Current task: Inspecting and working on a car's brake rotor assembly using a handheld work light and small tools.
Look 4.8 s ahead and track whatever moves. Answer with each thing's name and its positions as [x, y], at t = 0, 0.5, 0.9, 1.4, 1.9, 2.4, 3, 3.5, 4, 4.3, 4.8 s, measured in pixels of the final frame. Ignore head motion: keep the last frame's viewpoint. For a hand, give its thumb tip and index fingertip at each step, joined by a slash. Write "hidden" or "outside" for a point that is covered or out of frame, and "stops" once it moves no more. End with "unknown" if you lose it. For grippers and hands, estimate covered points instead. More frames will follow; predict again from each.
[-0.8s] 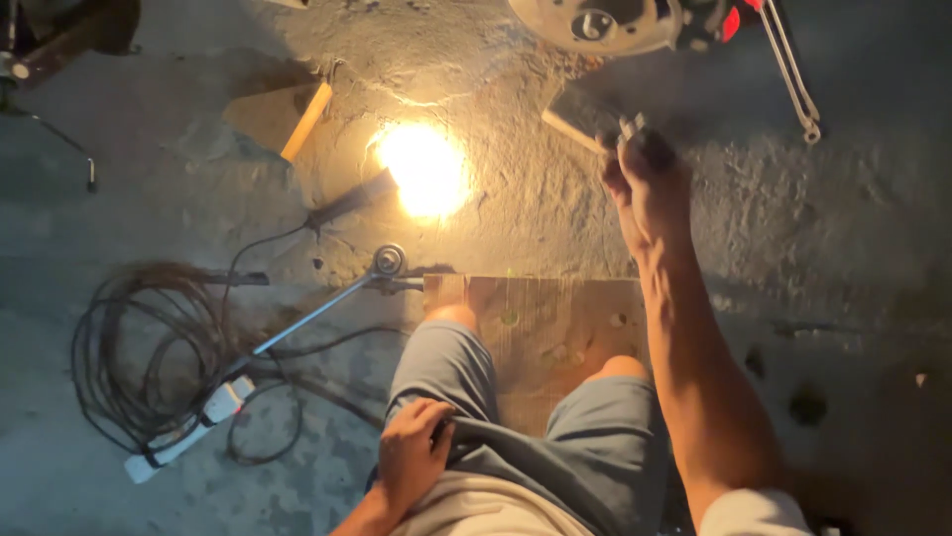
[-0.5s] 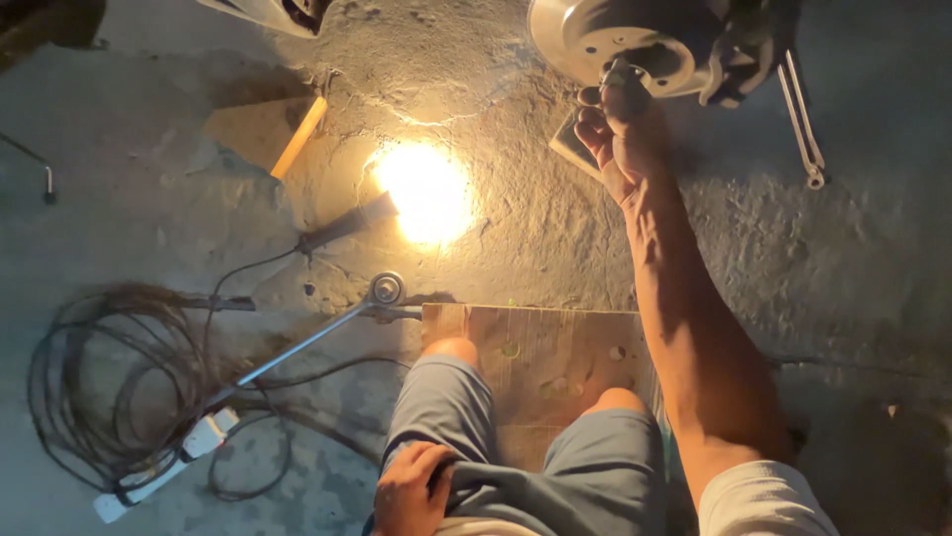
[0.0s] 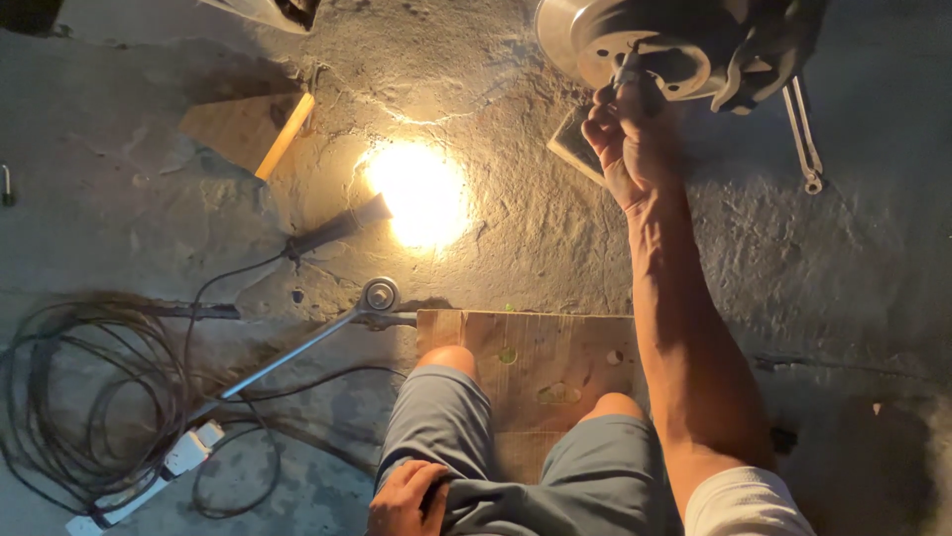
small metal bolt: [626, 69] [631, 63] [634, 59] [633, 49] [637, 51] [596, 292] [558, 512] [538, 497] [521, 485] stops
left hand: [444, 485]/[446, 470] [444, 486]/[445, 471] [444, 486]/[447, 472] [443, 487]/[445, 472] [446, 484]/[447, 470] [459, 441]/[460, 413] [573, 481]/[567, 491] [537, 523]/[565, 498] [540, 469]/[534, 463] stops
right hand: [622, 81]/[617, 79] [632, 71]/[633, 55] [620, 62]/[602, 89] [651, 63]/[637, 48] [637, 46]/[613, 64] [479, 337]/[472, 318] outside outside outside outside outside

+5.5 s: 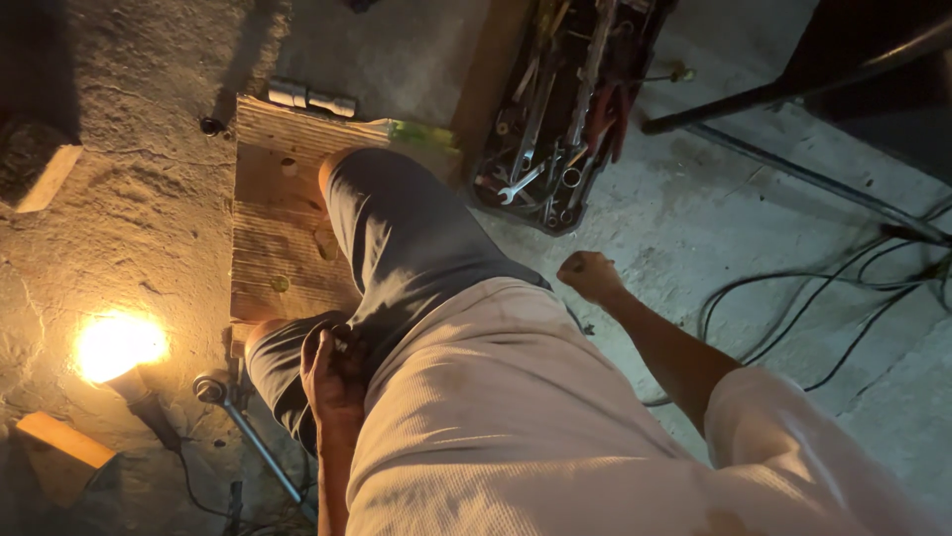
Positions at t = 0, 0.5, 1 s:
left hand: [326, 332]/[324, 328] [321, 330]/[323, 325] [353, 347]/[348, 326]
right hand: [554, 276]/[560, 270] [561, 272]/[566, 268] [593, 218]/[593, 208]

